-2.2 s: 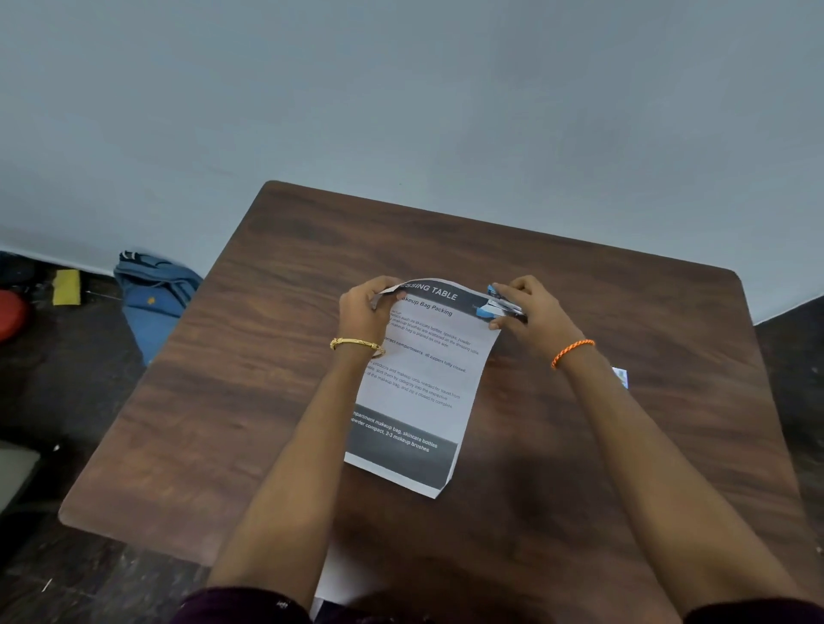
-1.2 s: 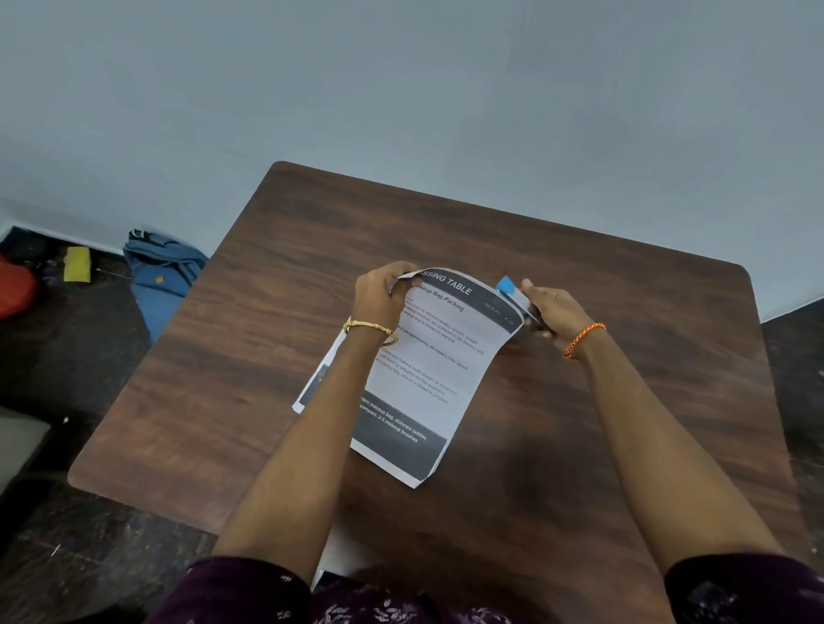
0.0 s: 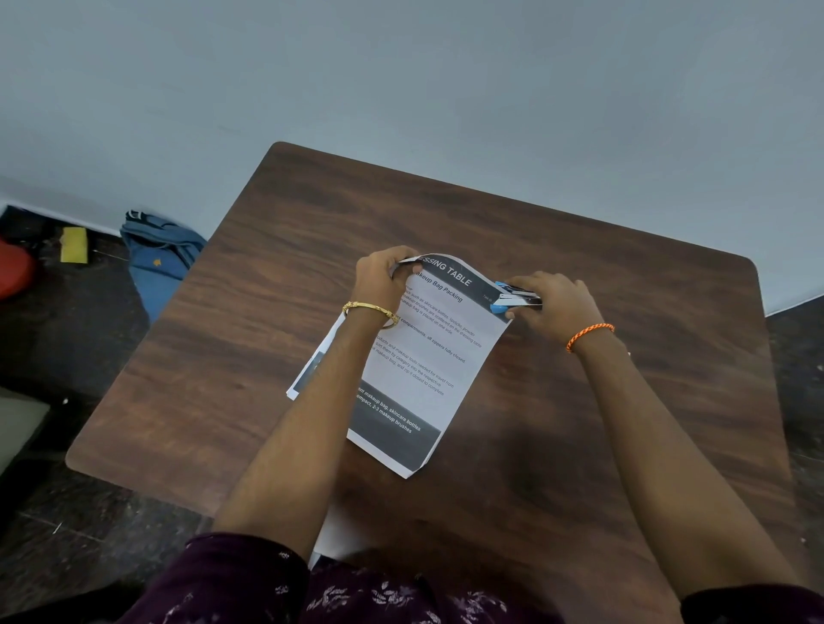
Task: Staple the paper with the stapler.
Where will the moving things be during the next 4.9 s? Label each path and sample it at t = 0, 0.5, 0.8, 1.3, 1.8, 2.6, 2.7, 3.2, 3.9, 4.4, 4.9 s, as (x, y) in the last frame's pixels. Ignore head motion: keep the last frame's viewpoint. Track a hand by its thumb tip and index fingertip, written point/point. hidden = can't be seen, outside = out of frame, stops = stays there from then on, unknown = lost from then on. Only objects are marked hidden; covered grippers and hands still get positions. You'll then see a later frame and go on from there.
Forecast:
printed paper sheets: (403, 360) (406, 359) (403, 362) (407, 364) (407, 366) (408, 369) (408, 369) (416, 367) (442, 382) stops
blue and silver stapler: (515, 299) (513, 301) (512, 304) (521, 305) (518, 303) (518, 305) (531, 301) (547, 319) (545, 335) (538, 370) (543, 366)
left hand: (411, 261)/(417, 260) (413, 264)/(419, 260) (413, 265)/(418, 263) (411, 263)/(412, 263) (411, 266)/(414, 263) (412, 270)/(415, 270) (412, 268)/(414, 270) (411, 269)/(418, 265) (392, 356)/(422, 338) (370, 380)/(407, 351) (377, 370)/(396, 341)
right hand: (511, 309)/(506, 281) (517, 299)/(504, 287) (515, 306)/(503, 293) (515, 319)/(509, 293) (520, 305)/(507, 290) (519, 318)/(513, 295) (523, 316)/(524, 292) (532, 293)/(530, 309) (519, 314)/(526, 322) (511, 347)/(525, 353) (508, 348)/(525, 352)

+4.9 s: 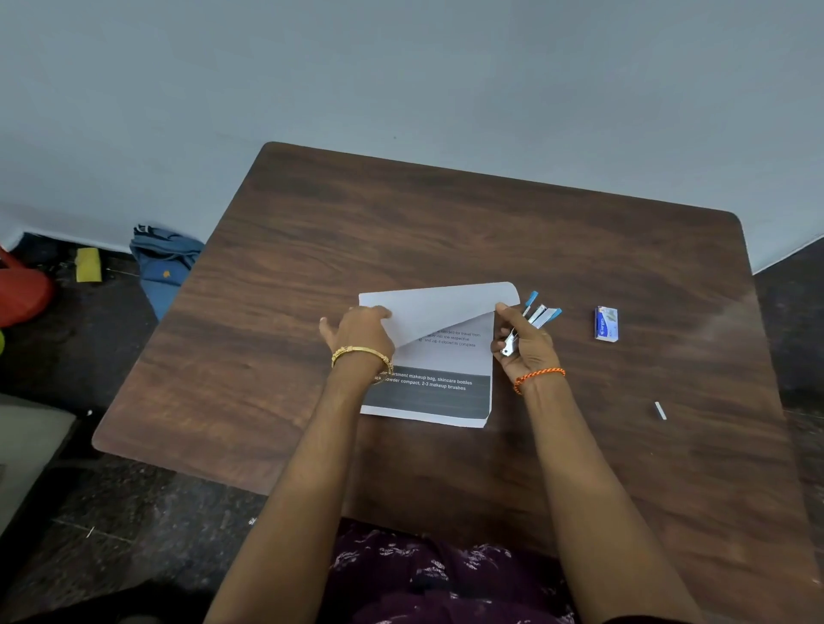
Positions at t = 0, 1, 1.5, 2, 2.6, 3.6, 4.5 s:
printed paper sheets: (434, 351) (431, 354) (434, 358) (436, 359) (447, 336) (453, 353) (450, 328)
blue and silver stapler: (528, 322) (538, 347) (540, 353) (554, 354) (564, 277) (574, 286) (543, 313)
left hand: (371, 338)/(389, 312) (497, 318)/(488, 321) (483, 314)/(480, 322) (467, 308)/(460, 323) (446, 256)/(417, 265) (409, 257)/(403, 279) (397, 271)/(396, 271)
right hand: (494, 308)/(510, 311) (503, 328)/(517, 330) (509, 334)/(515, 335) (525, 348)/(528, 336) (527, 271)/(538, 288) (542, 273)/(548, 287) (514, 310)/(523, 313)

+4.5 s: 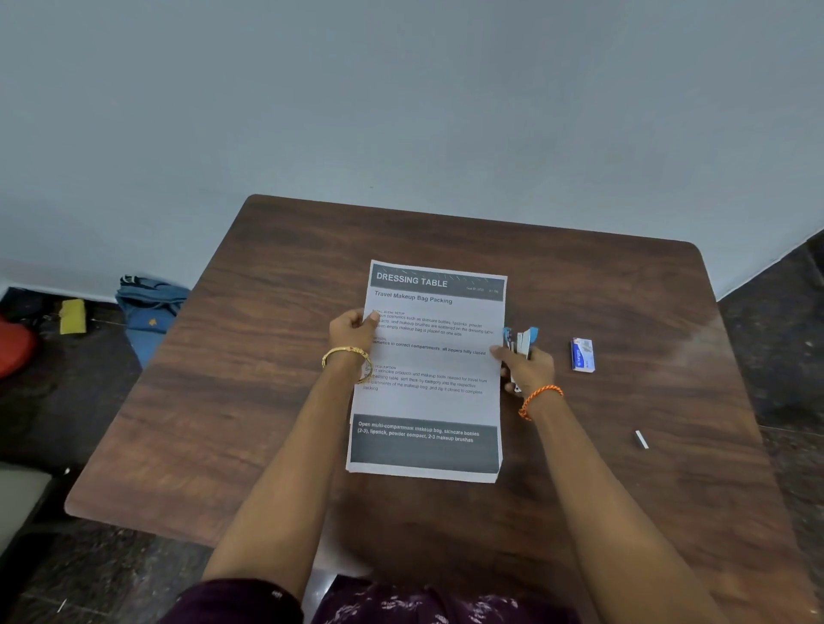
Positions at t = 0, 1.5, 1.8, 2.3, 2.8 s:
printed paper sheets: (431, 367) (417, 349) stops
blue and silver stapler: (520, 349) (513, 344) (536, 347) (555, 321) (567, 319)
small blue and white staple box: (582, 355) (582, 355) (582, 355) (601, 336) (606, 328)
left hand: (376, 314)/(376, 314) (526, 356)/(519, 367) (549, 363)/(541, 376) (568, 328)/(551, 344) (577, 328)/(555, 332)
right hand: (492, 347)/(500, 349) (520, 373)/(519, 350) (563, 373)/(554, 356) (593, 342)/(603, 344) (593, 331)/(606, 331)

